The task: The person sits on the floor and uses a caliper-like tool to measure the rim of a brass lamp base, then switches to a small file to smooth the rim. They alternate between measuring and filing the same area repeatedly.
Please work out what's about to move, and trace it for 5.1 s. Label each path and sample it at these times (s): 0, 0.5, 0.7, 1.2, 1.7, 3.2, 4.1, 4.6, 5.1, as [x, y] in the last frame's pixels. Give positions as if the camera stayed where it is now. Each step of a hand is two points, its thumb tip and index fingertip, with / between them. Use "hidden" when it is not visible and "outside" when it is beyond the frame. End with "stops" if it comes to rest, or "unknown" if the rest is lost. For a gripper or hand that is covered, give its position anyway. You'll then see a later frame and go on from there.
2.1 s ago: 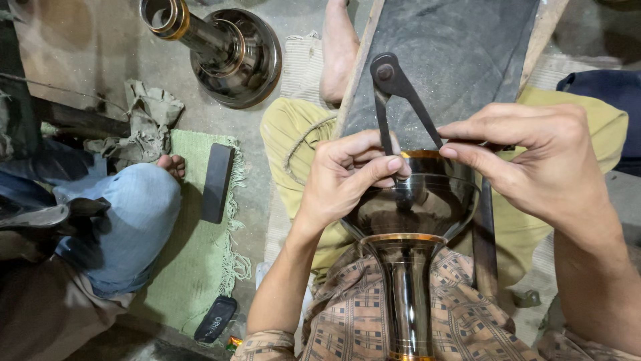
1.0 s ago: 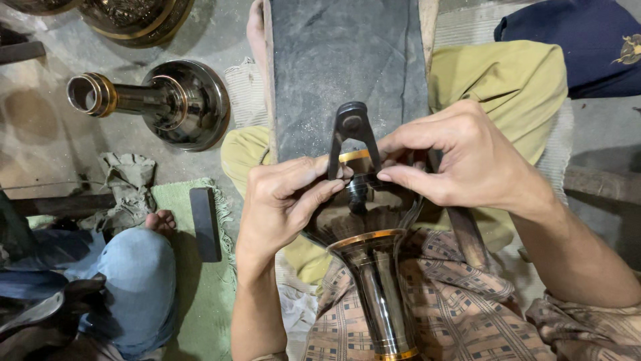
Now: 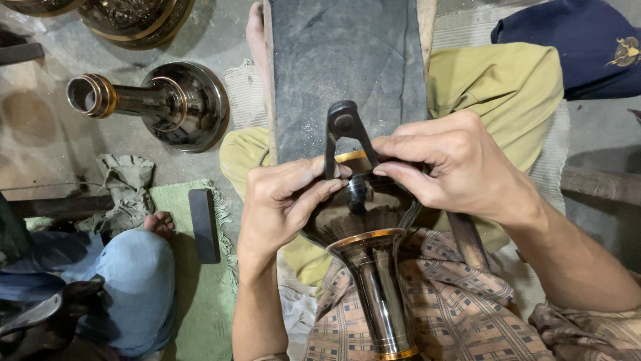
dark metal divider caliper: [347, 134] [357, 186] [548, 108] [489, 194] [477, 161] stops
small file with orange handle: hidden hidden hidden hidden hidden [449, 156] [423, 170] [434, 159] [422, 173]
left hand: [337, 180]/[341, 156] [348, 201]/[342, 172] [330, 242]/[319, 248] [376, 317]/[384, 277] [361, 311]/[385, 276] [397, 312]/[410, 282] [391, 309]/[409, 281] stops
right hand: [382, 168]/[378, 155] [400, 185]/[389, 172] [524, 151]/[521, 146] [483, 205]/[478, 201] [498, 196]/[497, 190] [420, 180]/[425, 171] [381, 178]/[387, 167] [406, 166]/[416, 153] [379, 180]/[384, 172]

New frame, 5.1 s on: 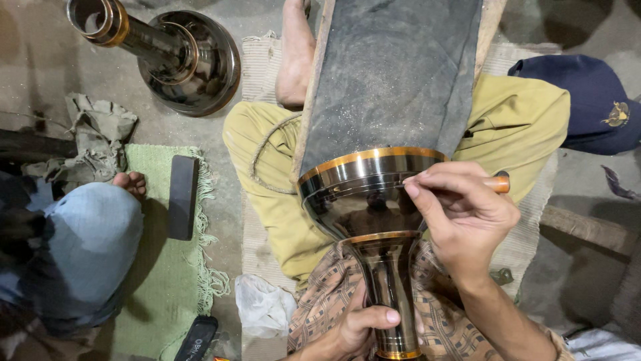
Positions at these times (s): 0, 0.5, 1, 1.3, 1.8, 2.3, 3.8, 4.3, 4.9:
small file with orange handle: [463, 183] [455, 186] [456, 186] [456, 186] [456, 193] [454, 199] [453, 219] [452, 224] [486, 215]
right hand: [414, 184]/[423, 176] [411, 186]/[419, 189] [412, 186]/[421, 191] [412, 185]/[420, 193] [411, 191]/[422, 201] [411, 198]/[421, 210] [412, 214]/[421, 228] [409, 220]/[418, 233] [451, 214]/[455, 225]

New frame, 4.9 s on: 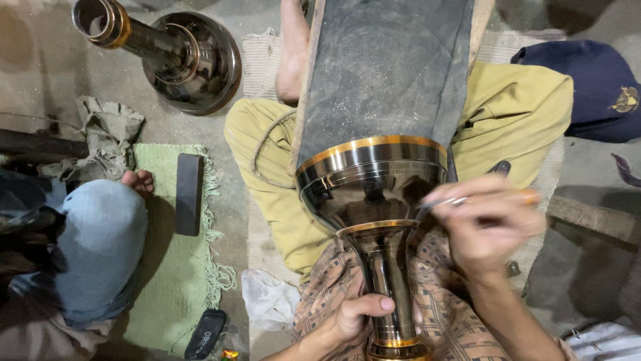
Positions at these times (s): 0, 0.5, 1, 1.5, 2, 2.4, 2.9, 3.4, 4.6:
dark metal divider caliper: [499, 170] [499, 170] [499, 170] [499, 170] [470, 206] [526, 193] hidden hidden hidden
small file with orange handle: [479, 200] [478, 184] [602, 179] hidden hidden hidden hidden hidden hidden
left hand: [387, 304]/[411, 286] [382, 296]/[407, 275] [380, 287]/[395, 271] [364, 219]/[342, 228] [385, 209]/[362, 208] [388, 209]/[366, 207] [394, 216]/[401, 193] [394, 217]/[407, 174] [394, 217]/[403, 176]
right hand: [444, 200]/[448, 211] [407, 210]/[436, 173] [541, 177]/[557, 166] [499, 194]/[503, 196] [510, 204]/[481, 176] [563, 209]/[557, 176] [488, 190]/[493, 130] [465, 193]/[450, 130] [477, 193]/[435, 146]

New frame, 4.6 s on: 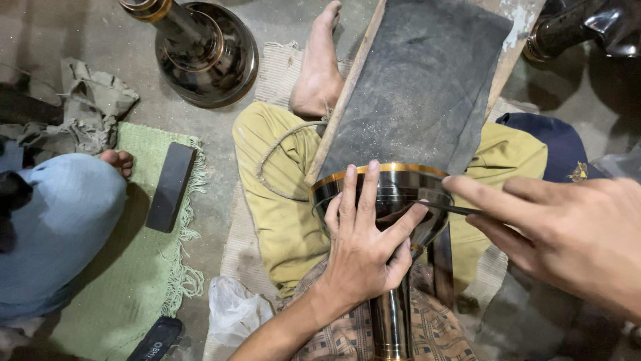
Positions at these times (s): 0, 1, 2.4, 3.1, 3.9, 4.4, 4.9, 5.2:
dark metal divider caliper: [469, 210] hidden [444, 194] hidden hidden [481, 213] [512, 222] [496, 219]
glossy dark brass lamp base with gold bands: [387, 238] [381, 242] [393, 241] [401, 241] [400, 239] [368, 243] [380, 239] [377, 240]
left hand: [403, 241]/[421, 205] [399, 247]/[343, 214] [406, 249]/[394, 191] [397, 248]/[405, 198] [399, 247]/[409, 196] [352, 294]/[335, 283] [405, 329]/[396, 285] [398, 327]/[363, 294]
right hand: [482, 230]/[449, 183] [413, 194]/[442, 177] [481, 219]/[487, 204] [465, 202]/[457, 193] [457, 203]/[430, 186] [499, 220]/[442, 189] [504, 251]/[483, 192] [496, 232]/[483, 207]

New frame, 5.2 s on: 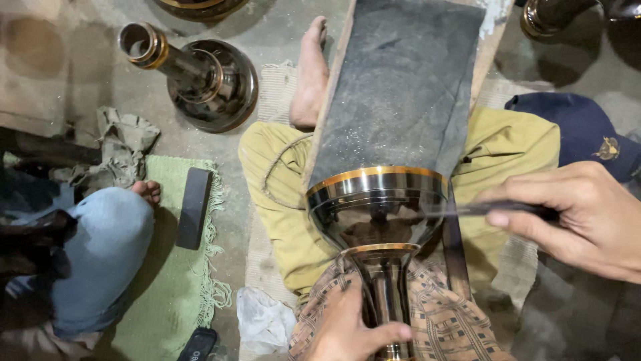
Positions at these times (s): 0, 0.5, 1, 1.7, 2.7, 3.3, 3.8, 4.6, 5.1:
dark metal divider caliper: [491, 210] [483, 201] [475, 202] [465, 207] [446, 192] [447, 189] [458, 206] [457, 207] [443, 202]
left hand: [404, 326]/[371, 295] [423, 253]/[425, 209] [418, 251]/[420, 204] [417, 252]/[419, 206] [405, 278]/[396, 246] [407, 273]/[402, 233] [417, 263]/[415, 205] [418, 264]/[417, 205] [415, 264]/[407, 217]
right hand: [490, 223]/[474, 199] [479, 220]/[472, 173] [477, 224]/[460, 174] [473, 226]/[456, 177] [468, 225]/[403, 168] [444, 207]/[424, 161] [464, 222]/[432, 165] [463, 224]/[428, 167] [463, 220]/[422, 170]

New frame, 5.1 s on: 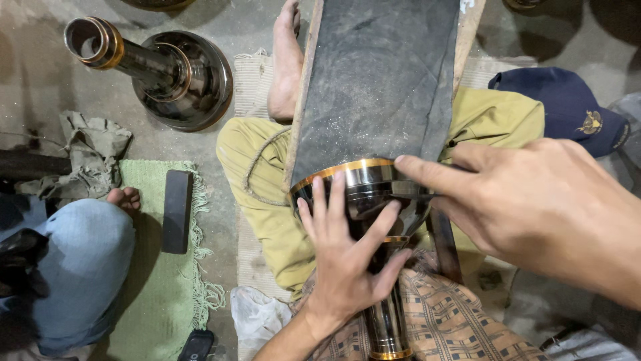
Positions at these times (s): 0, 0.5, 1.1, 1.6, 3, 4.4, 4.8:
dark metal divider caliper: [431, 191] hidden hidden hidden [471, 191] [461, 194] [424, 162]
left hand: [406, 255]/[394, 209] [386, 276]/[358, 280] [384, 273]/[359, 277] [384, 277]/[354, 284] [383, 299]/[354, 298] [416, 241]/[415, 193] [402, 249]/[406, 220]
right hand: [452, 209]/[407, 158] [399, 188]/[369, 172] [382, 185]/[412, 165] [393, 186]/[405, 165] [472, 206]/[446, 151] [461, 210]/[432, 154] [466, 193]/[396, 152]

